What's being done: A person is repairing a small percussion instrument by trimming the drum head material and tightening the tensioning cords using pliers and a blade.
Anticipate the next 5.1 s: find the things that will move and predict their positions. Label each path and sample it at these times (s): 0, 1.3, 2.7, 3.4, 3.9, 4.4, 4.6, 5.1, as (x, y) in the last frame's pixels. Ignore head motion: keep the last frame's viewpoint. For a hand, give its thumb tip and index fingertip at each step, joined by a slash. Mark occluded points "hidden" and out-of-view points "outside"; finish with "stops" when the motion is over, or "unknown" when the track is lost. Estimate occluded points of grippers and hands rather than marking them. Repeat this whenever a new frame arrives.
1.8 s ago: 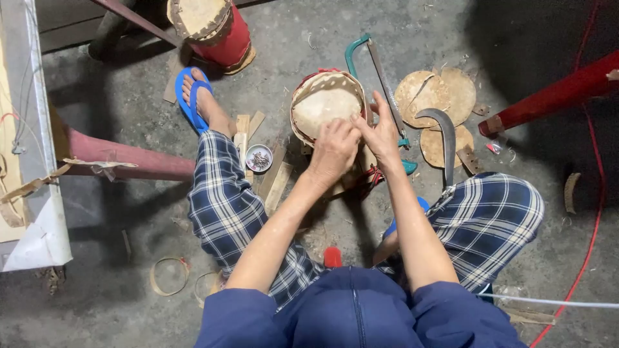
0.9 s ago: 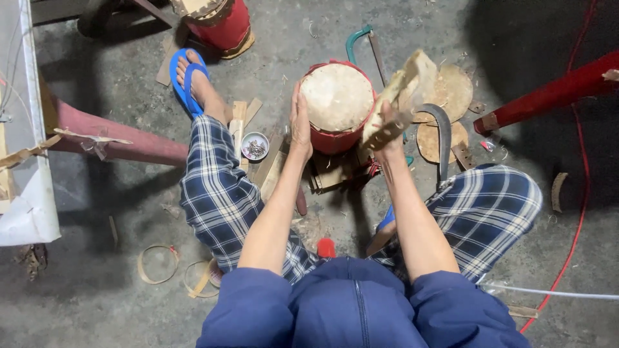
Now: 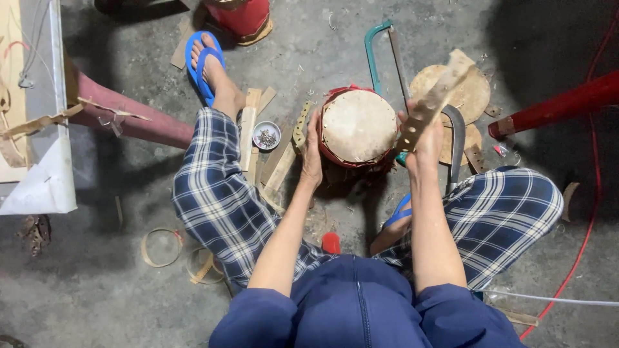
small red drum with hide head: (357, 129) (369, 125) (394, 125) (363, 127) (350, 110) (360, 104) stops
pale perforated hide ring: (433, 104) (455, 154) (489, 140) (428, 123) (412, 108) (431, 89) (443, 97) (410, 85)
left hand: (310, 126)/(314, 108) (326, 123)/(315, 118) (332, 129)/(337, 127) (331, 125)/(342, 129) (310, 98)/(318, 85) (342, 95)/(330, 79) (343, 95)/(326, 78) (327, 91)/(320, 79)
right hand: (427, 107)/(424, 101) (434, 113)/(417, 107) (459, 102)/(436, 102) (410, 97)/(392, 100) (401, 78)/(380, 90) (409, 72)/(396, 82) (433, 64)/(420, 76) (430, 84)/(424, 75)

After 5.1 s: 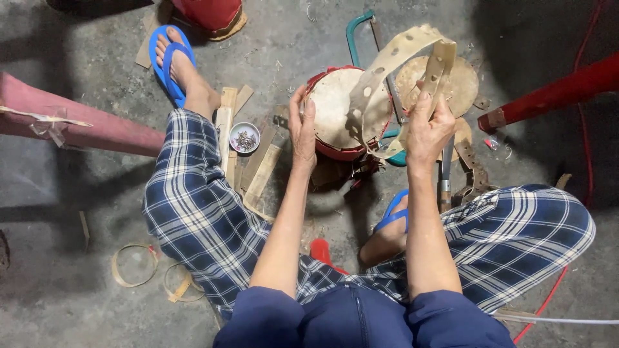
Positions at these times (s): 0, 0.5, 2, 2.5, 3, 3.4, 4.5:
pale perforated hide ring: (401, 93) (368, 104) (350, 112) (352, 114) (346, 120) stops
left hand: (312, 100)/(304, 86) (281, 104)/(291, 73) (315, 96)/(319, 83) (339, 83)/(336, 83) (336, 82)/(335, 87) (335, 82)/(334, 80) (312, 103)/(310, 95)
right hand: (423, 92)/(417, 82) (416, 95)/(405, 97) (388, 94)/(387, 93) (388, 86)/(384, 106) (381, 90)/(375, 98) (379, 90)/(374, 88) (388, 91)/(384, 89)

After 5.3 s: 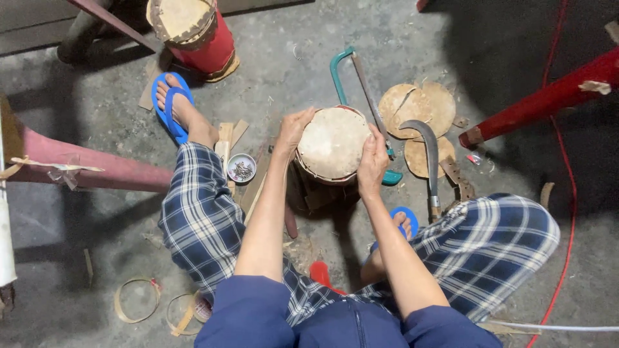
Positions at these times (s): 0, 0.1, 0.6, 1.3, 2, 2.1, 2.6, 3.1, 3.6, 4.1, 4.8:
small red drum with hide head: (334, 145) (333, 146) (331, 150) (340, 148) (340, 148) (340, 148) (333, 153) (352, 155) (357, 143) (370, 131) (357, 137)
pale perforated hide ring: (334, 144) (333, 144) (331, 147) (339, 147) (339, 147) (339, 147) (333, 151) (358, 154) (363, 143) (385, 134) (375, 139)
left hand: (316, 108)/(318, 112) (305, 110)/(308, 107) (304, 159)/(291, 143) (257, 155)/(264, 145) (238, 163)/(251, 155) (242, 162)/(255, 155) (270, 148)/(272, 146) (298, 166)/(298, 165) (303, 153)/(307, 152) (299, 142)/(297, 138) (274, 143)/(295, 140)
right hand: (371, 136)/(369, 124) (370, 138)/(370, 126) (365, 146)/(370, 127) (432, 149)/(431, 142) (416, 140)/(434, 127) (412, 143)/(432, 129) (344, 157)/(380, 135) (382, 148)/(389, 145) (394, 143)/(399, 133) (418, 139)/(425, 122) (416, 143)/(415, 129)

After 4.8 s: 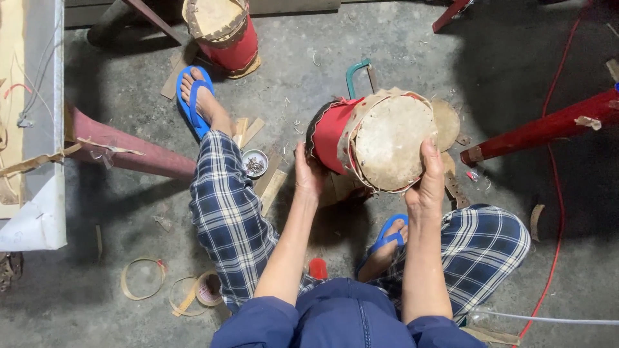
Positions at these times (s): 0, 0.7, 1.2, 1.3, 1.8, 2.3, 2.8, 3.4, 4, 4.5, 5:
small red drum with hide head: (372, 138) (378, 136) (373, 145) (371, 146) (370, 155) (355, 158) (352, 144) (342, 152) (337, 151) (349, 145) (349, 145)
pale perforated hide ring: (390, 141) (402, 141) (387, 146) (383, 147) (382, 156) (358, 158) (353, 143) (342, 151) (338, 149) (350, 143) (350, 143)
left hand: (297, 136)/(314, 136) (294, 145)/(303, 147) (309, 135)/(316, 139) (314, 139)/(317, 145) (316, 162)/(316, 152) (319, 155)/(321, 155) (302, 157)/(302, 150) (316, 134)/(319, 124) (314, 135)/(314, 125) (304, 136)/(292, 125) (298, 150)/(294, 138)
right hand: (430, 144)/(429, 133) (439, 147)/(439, 134) (424, 147)/(426, 138) (419, 149)/(420, 141) (418, 153)/(421, 144) (390, 154)/(398, 146) (380, 141)/(391, 136) (363, 123)/(359, 126) (360, 122)/(354, 125) (588, 53)/(572, 52) outside

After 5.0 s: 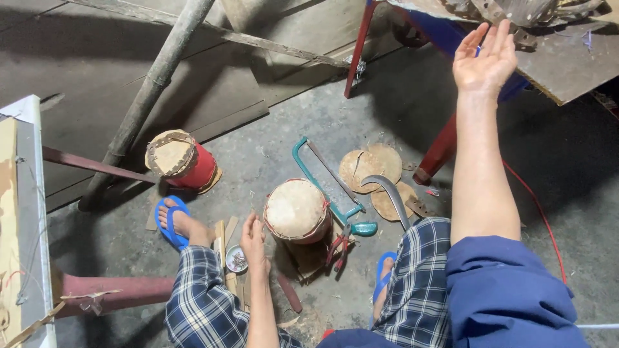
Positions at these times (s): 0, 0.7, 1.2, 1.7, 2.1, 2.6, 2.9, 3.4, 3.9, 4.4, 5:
brown perforated hide strip: (498, 15) (311, 104) (256, 164) (279, 186) (289, 194) (289, 196) (287, 195) (293, 189) (292, 193) (291, 190) (294, 186)
left hand: (257, 222)/(254, 213) (278, 203)/(253, 173) (233, 211)/(222, 190) (261, 209)/(253, 197) (269, 214)/(255, 204) (272, 221)/(264, 208) (271, 229)/(270, 210) (285, 173)/(278, 164) (282, 171)/(285, 170) (278, 166)/(277, 167) (281, 173)/(282, 172)
right hand: (511, 38)/(504, 19) (330, 177)/(319, 162) (345, 183)/(328, 176) (324, 200)/(324, 198) (323, 204)/(324, 208) (334, 203)/(335, 205) (336, 201)/(336, 203) (336, 201)/(336, 202) (340, 196)/(338, 196) (334, 196)/(332, 198) (341, 187)/(341, 188)

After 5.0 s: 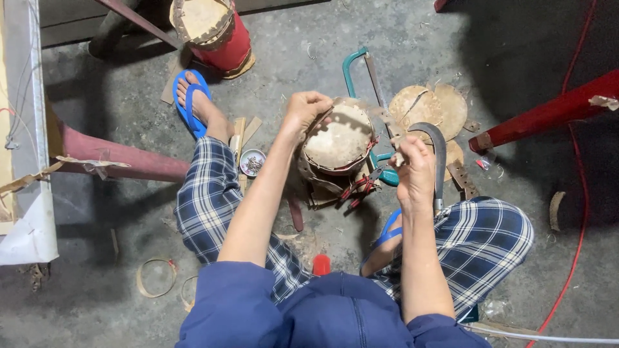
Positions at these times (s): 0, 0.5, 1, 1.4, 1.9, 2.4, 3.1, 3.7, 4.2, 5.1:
red-handled cutters: (360, 189) (360, 189) (360, 189) (360, 189) (360, 189) (360, 189) (360, 189) (360, 189) (365, 186) (429, 147)
left hand: (330, 103)/(329, 102) (335, 101)/(329, 104) (318, 101)/(318, 95) (316, 114)/(317, 105) (316, 110)/(316, 104) (313, 111)/(313, 104) (311, 110)/(313, 105) (311, 109)/(312, 97) (311, 111)/(317, 102) (313, 110)/(314, 104)
right hand: (403, 141)/(402, 142) (399, 143)/(398, 140) (384, 141)/(381, 142) (381, 141)/(378, 141) (379, 141)/(375, 140) (378, 137)/(372, 138) (382, 135)/(376, 135) (415, 141)/(419, 136) (350, 190)/(370, 189) (407, 151)/(422, 149)

